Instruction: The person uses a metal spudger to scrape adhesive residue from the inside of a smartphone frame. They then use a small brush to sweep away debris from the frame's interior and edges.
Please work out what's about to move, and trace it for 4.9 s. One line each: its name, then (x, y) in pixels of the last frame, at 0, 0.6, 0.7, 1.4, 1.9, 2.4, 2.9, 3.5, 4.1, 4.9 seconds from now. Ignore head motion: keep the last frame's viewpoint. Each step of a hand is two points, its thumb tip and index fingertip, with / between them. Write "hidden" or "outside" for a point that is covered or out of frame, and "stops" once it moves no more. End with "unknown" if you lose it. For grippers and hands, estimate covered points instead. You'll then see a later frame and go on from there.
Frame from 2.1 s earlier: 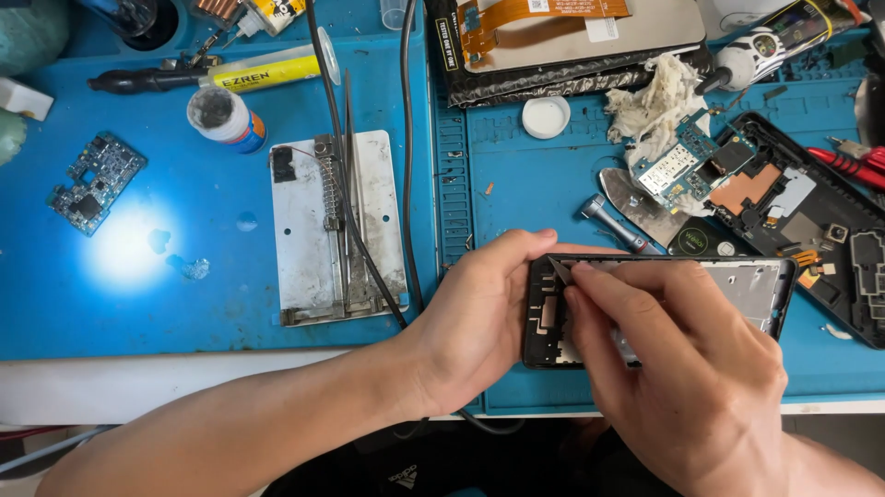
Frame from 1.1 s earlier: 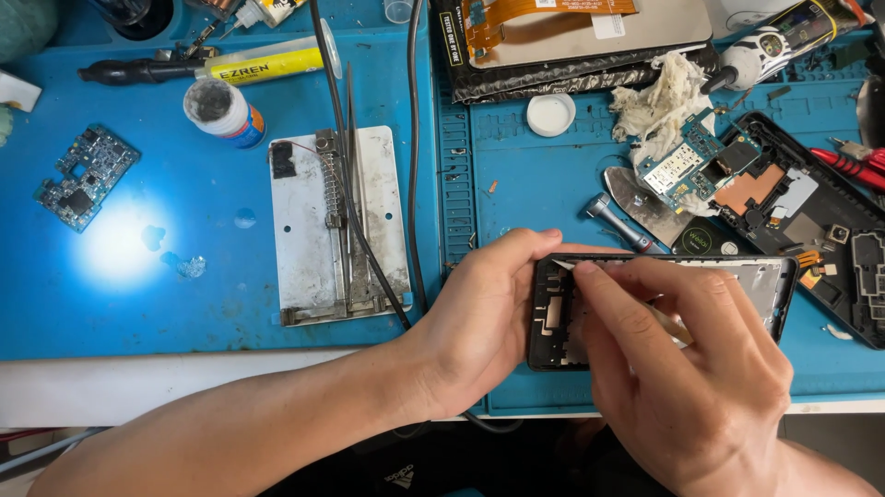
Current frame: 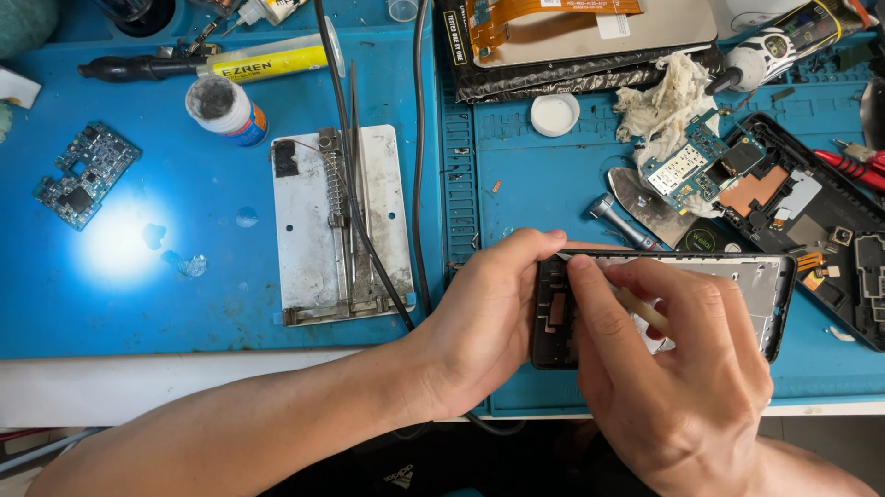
black smartphone frame with metal plate: (661, 309) (666, 309) (667, 311) (669, 313) (672, 310) (675, 306) (675, 309) (674, 312) (673, 313) (680, 318)
metal spudger with cream handle: (653, 318) (658, 322) (659, 324) (676, 325) (694, 328) (723, 325) (757, 323) (789, 308) (777, 302) (755, 297)
left hand: (557, 232)/(631, 256) (563, 237)/(638, 262) (564, 237)/(639, 266) (567, 240)/(644, 259) (568, 242)/(633, 258) (565, 243)/(629, 254) (567, 247)/(629, 256) (625, 307)/(645, 264) (621, 310)/(633, 260) (632, 313)/(662, 277)
right hand: (600, 278)/(575, 261) (604, 281)/(582, 256) (616, 285)/(583, 257) (645, 299)/(600, 261) (658, 289)/(619, 260) (683, 280)/(641, 261) (701, 276)/(672, 263) (714, 279)/(678, 262) (659, 271)/(654, 262) (642, 298)/(628, 267)

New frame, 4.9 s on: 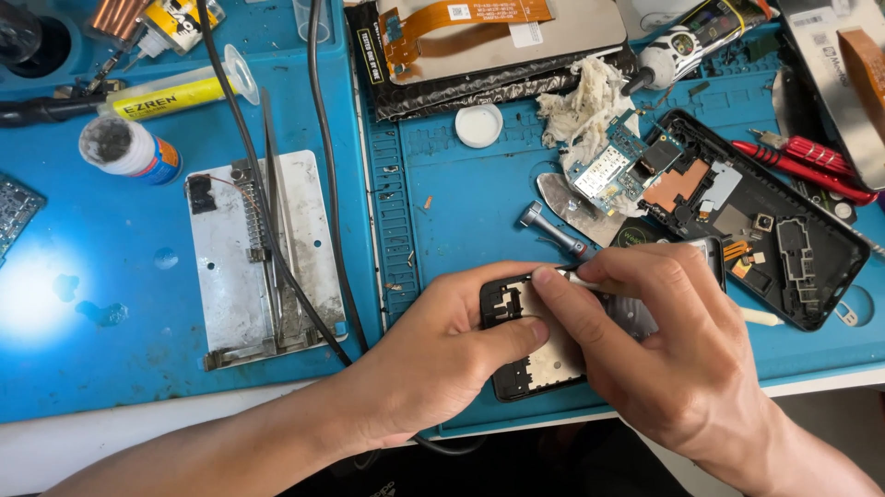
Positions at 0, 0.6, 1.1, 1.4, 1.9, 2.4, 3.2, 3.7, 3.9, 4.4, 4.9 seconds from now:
metal spudger with cream handle: (664, 294) (690, 294) (684, 294) (708, 299) (702, 303) (690, 302) (690, 300) (691, 297) (689, 300) (694, 302) (681, 303)
left hand: (555, 318)/(589, 277) (552, 319)/(574, 269) stops
right hand: (563, 302)/(546, 273) (586, 279)/(573, 265) (623, 277)/(593, 262) (637, 291)/(610, 279) (618, 295)/(598, 273) (609, 285)/(590, 268) (634, 285)/(591, 268) (642, 285)/(590, 270) (631, 286)/(583, 270) stops

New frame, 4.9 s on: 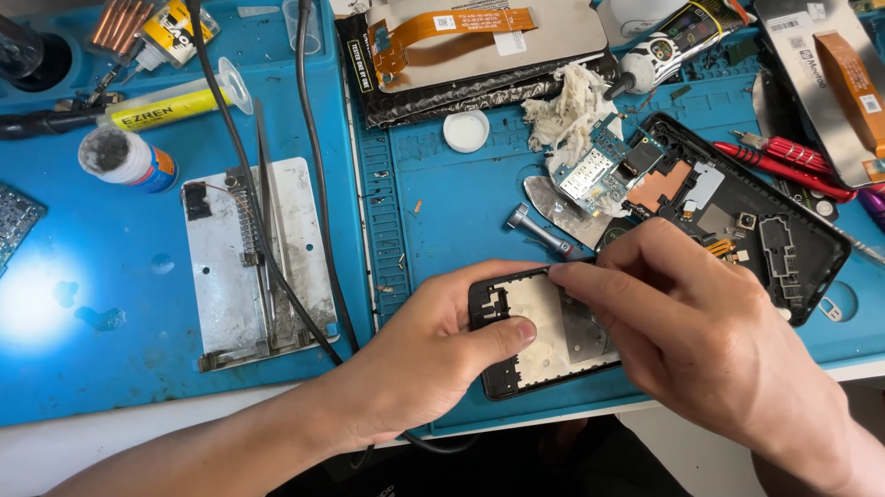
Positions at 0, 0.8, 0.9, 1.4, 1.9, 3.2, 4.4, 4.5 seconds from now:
black smartphone frame with metal plate: (593, 320) (593, 320) (595, 320) (595, 317) (594, 319) (559, 321) (573, 354) (574, 357)
metal spudger with cream handle: (661, 301) (663, 301) (656, 297) (659, 253) (755, 237) outside (835, 230) (835, 230)
left hand: (535, 323)/(556, 268) (533, 322)/(552, 267) (533, 323)/(548, 264) (532, 322)/(554, 271) (531, 320)/(554, 272) (530, 309)/(535, 275) (544, 309)/(550, 309) (542, 309)/(551, 311)
right hand: (615, 286)/(562, 271) (573, 295)/(567, 259) (565, 291)/(562, 265) (551, 271)/(556, 254) (681, 239)/(690, 241) outside/(876, 204) (741, 306)/(717, 278) (717, 332)/(693, 291)

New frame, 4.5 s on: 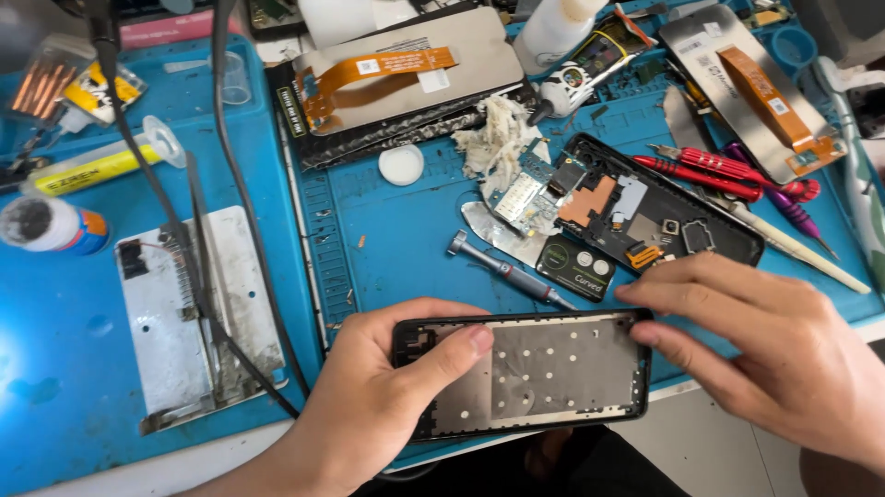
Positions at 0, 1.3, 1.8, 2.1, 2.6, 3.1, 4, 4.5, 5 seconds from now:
black smartphone frame with metal plate: (521, 374) (527, 379) (531, 381) (537, 390) (538, 389) (562, 391) (449, 256) (430, 254) (431, 283)
left hand: (484, 331)/(499, 330) (455, 312)/(500, 325) (474, 321)/(507, 325) (478, 338)/(514, 326) (490, 351)/(520, 327) (491, 400)/(526, 411) (448, 261)/(486, 250) (357, 233)/(460, 228) (385, 268)/(476, 238)
right hand: (648, 337)/(625, 299) (627, 351)/(594, 319) (630, 349)/(595, 317) (632, 345)/(594, 316) (637, 342)/(599, 315) (636, 286)/(577, 262) (813, 193)/(818, 187) (698, 174)/(671, 150) (675, 187)/(658, 151)

